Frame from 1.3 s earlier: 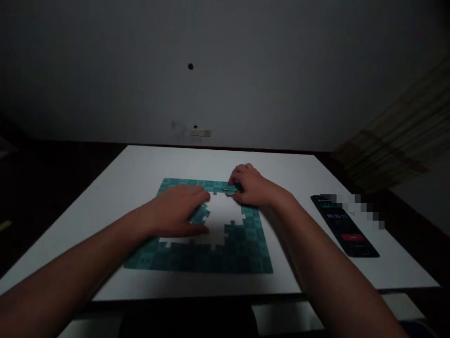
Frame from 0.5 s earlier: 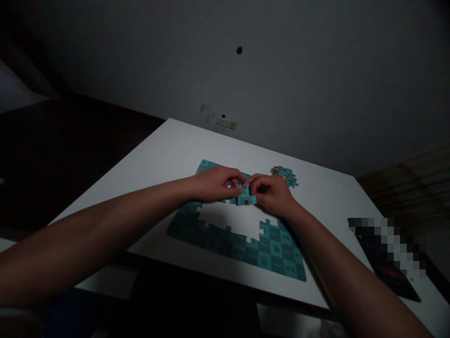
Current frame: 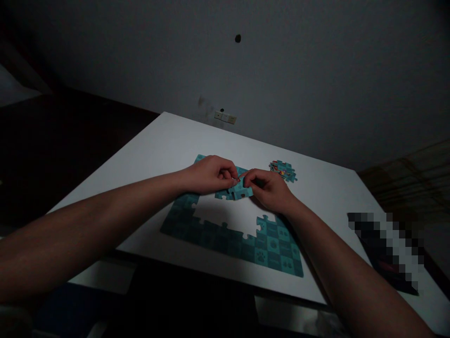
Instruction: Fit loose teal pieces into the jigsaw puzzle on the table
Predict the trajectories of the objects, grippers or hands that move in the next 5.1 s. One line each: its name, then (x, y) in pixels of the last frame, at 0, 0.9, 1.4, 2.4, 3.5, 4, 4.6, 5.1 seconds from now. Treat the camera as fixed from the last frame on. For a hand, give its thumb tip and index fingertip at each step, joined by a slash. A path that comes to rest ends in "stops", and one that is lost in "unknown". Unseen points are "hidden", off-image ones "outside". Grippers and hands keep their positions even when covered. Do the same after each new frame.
teal jigsaw piece: (240, 192) (253, 177) (248, 189) (249, 191) (265, 195) (260, 194) (235, 187) (230, 189)
teal jigsaw piece: (223, 194) (225, 188) (223, 185) (223, 184) (222, 184) (224, 180) (214, 151) (213, 153)
left hand: (235, 186)/(235, 183) (226, 199)/(230, 183) (225, 195)/(229, 182) (224, 194)/(228, 182) (225, 193)/(227, 181) (225, 188)/(227, 178) (215, 151)/(215, 147) (214, 153)/(216, 148)
right hand: (239, 187)/(243, 188) (257, 174)/(253, 170) (250, 188)/(254, 185) (253, 199)/(252, 186) (268, 206)/(272, 193) (264, 202)/(267, 193) (240, 192)/(239, 186) (236, 194)/(235, 185)

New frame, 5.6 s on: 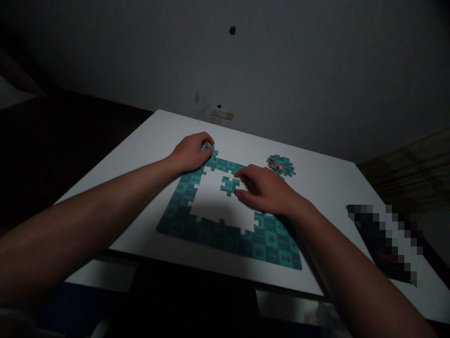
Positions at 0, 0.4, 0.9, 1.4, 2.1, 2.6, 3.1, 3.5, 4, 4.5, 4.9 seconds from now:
teal jigsaw piece: (230, 185) (230, 185) (229, 185) (229, 186) (225, 184) (221, 180) (216, 174) (214, 176) stops
teal jigsaw piece: (210, 150) (209, 150) (209, 149) (210, 150) (210, 151) (215, 152) (217, 151) (217, 150) (216, 152) (216, 151) (230, 167)
left hand: (210, 150)/(213, 146) (210, 150)/(213, 146) (210, 150)/(214, 146) (210, 151)/(214, 146) (211, 151)/(215, 147) (212, 152)/(217, 147) (213, 150)/(218, 147) (212, 149)/(218, 145) (212, 150)/(218, 146) (213, 150)/(218, 147) (234, 165)/(233, 158)
right hand: (235, 193)/(234, 181) (236, 195)/(236, 184) (235, 194)/(235, 184) (236, 194)/(234, 184) (230, 194)/(232, 184) (225, 188)/(227, 183) (218, 183)/(220, 178) (217, 182)/(214, 177) (217, 182)/(207, 178) (235, 173)/(229, 175) (239, 176)/(238, 174)

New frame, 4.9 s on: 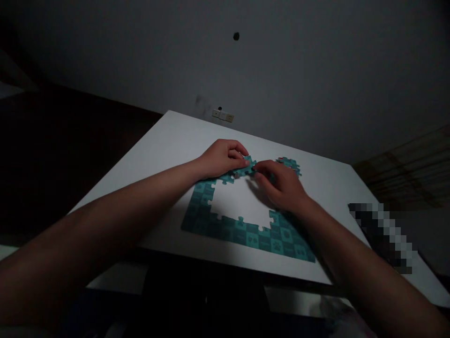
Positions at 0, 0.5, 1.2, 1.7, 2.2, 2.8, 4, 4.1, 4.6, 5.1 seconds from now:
teal jigsaw piece: (245, 167) (249, 174) (248, 180) (245, 180) (245, 182) (250, 197) (271, 175) (270, 175) (268, 175) (265, 178)
left hand: (249, 166)/(247, 159) (250, 167)/(254, 166) (234, 165)/(241, 164) stops
right hand: (255, 177)/(253, 175) (255, 180)/(252, 167) (253, 188)/(244, 175) (248, 185)/(244, 178) (244, 191)/(243, 178) (254, 208)/(248, 195) (272, 181)/(262, 175) (272, 181)/(262, 174) (269, 183)/(259, 172) (265, 187)/(257, 176)

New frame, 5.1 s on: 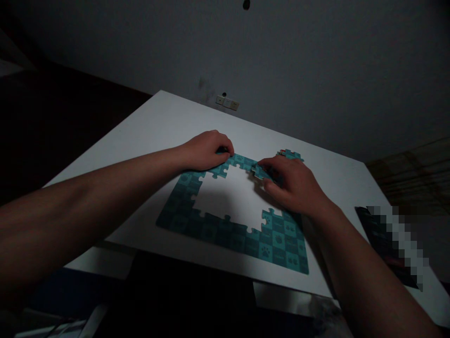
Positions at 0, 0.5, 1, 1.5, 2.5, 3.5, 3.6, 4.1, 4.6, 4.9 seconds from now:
teal jigsaw piece: (260, 172) (256, 177) (253, 180) (252, 180) (250, 180) (255, 176) (266, 167) (279, 182) (275, 188) (273, 188)
right hand: (259, 183)/(252, 170) (257, 185)/(248, 174) (254, 188)/(245, 176) (250, 189)/(239, 179) (249, 190)/(238, 181) (255, 185)/(246, 175) (267, 175)/(261, 165) (282, 189)/(277, 180) (275, 196)/(274, 188) (272, 196)/(271, 189)

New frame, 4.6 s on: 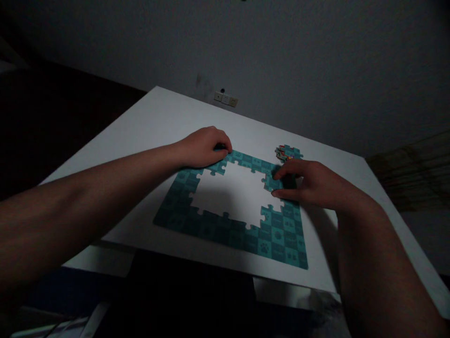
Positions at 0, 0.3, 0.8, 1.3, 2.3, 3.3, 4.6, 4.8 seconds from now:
right hand: (274, 192)/(273, 184) (271, 192)/(270, 186) (273, 192)/(274, 176) (270, 193)/(269, 177) (271, 190)/(272, 180) (269, 191)/(268, 180) (266, 191)/(266, 181) (265, 182)/(267, 179)

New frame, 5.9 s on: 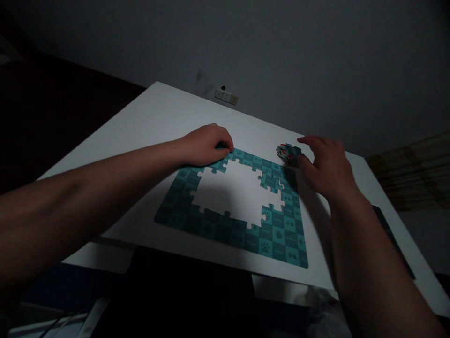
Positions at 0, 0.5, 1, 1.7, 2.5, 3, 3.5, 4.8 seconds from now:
teal jigsaw piece: hidden (286, 151) (292, 149) (239, 180) (238, 175) (239, 177) (268, 166) (269, 176)
right hand: (300, 155)/(296, 141) (288, 161)/(288, 150) (296, 151)/(296, 148) (250, 188)/(242, 189) (241, 186)/(237, 179) (244, 187)/(242, 175) (268, 161)/(276, 160) (266, 176)/(277, 177)

